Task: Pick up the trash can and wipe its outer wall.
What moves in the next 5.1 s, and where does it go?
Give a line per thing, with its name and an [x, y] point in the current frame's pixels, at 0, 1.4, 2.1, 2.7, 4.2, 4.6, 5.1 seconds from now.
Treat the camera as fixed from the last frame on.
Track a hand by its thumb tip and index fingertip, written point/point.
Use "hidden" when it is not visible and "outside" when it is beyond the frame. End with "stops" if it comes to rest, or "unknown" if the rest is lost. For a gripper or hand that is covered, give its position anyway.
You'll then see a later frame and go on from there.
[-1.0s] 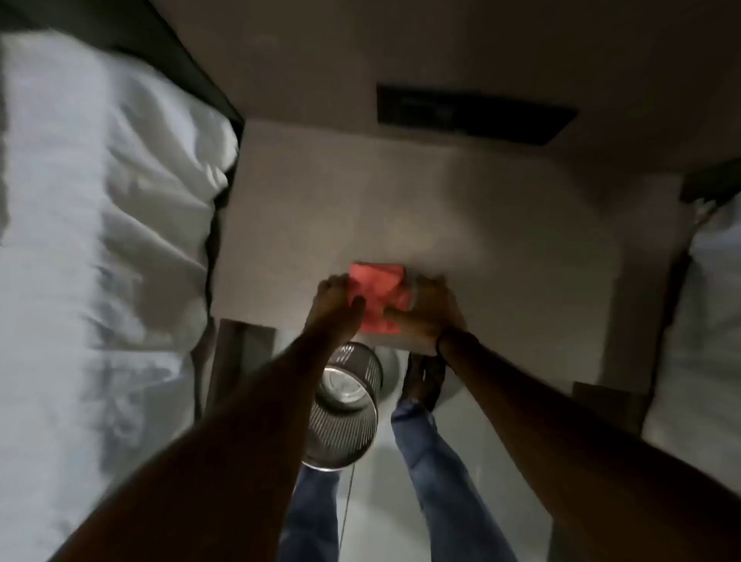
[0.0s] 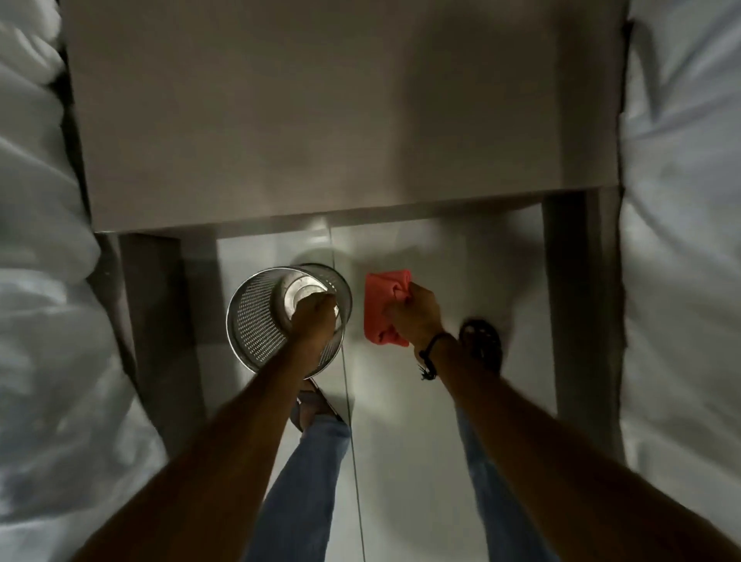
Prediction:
red rag: [384, 306] [279, 314] [301, 316] [295, 310] [295, 317] [299, 337] [312, 346]
perforated metal trash can: [287, 317] [327, 313] [341, 348] [317, 341] [319, 359] [321, 350] [329, 313]
left hand: [330, 296]/[340, 300] [245, 311]/[290, 305] [260, 322]/[305, 320] [254, 315]/[302, 316] [247, 326]/[307, 326] [260, 330]/[311, 320] [258, 331]/[307, 326]
right hand: [390, 310]/[382, 294] [284, 324]/[270, 298] [301, 321]/[298, 304] [300, 322]/[290, 294] [301, 328]/[291, 308] [298, 342]/[291, 318] [315, 360]/[310, 331]

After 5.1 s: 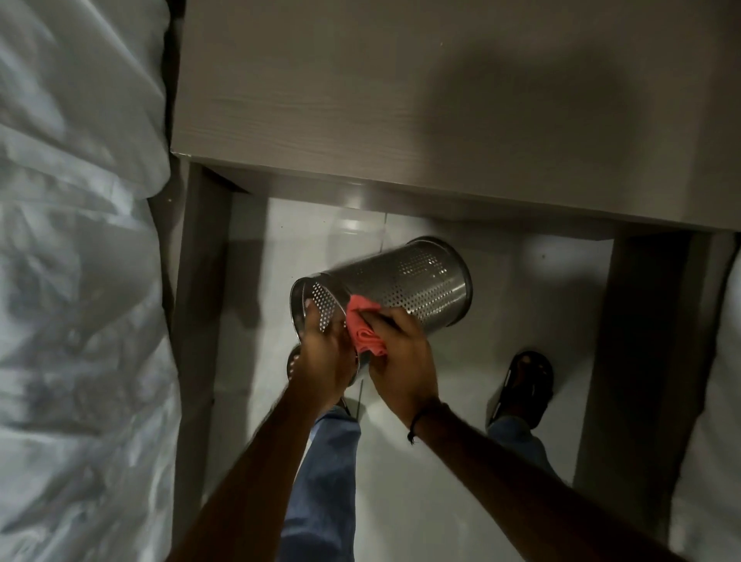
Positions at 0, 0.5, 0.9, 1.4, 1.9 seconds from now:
red rag: [365, 326] [371, 318] [386, 339] [426, 284] [425, 287]
perforated metal trash can: [384, 297] [388, 334] [387, 372] [363, 312] [354, 311]
left hand: [311, 295]/[355, 304] [329, 310]/[371, 311] [335, 298]/[390, 316] [401, 318]/[416, 326] [309, 317]/[302, 304]
right hand: [367, 341]/[365, 309] [372, 337]/[370, 300] [381, 350]/[378, 316] [411, 302]/[427, 274] [411, 287]/[419, 276]

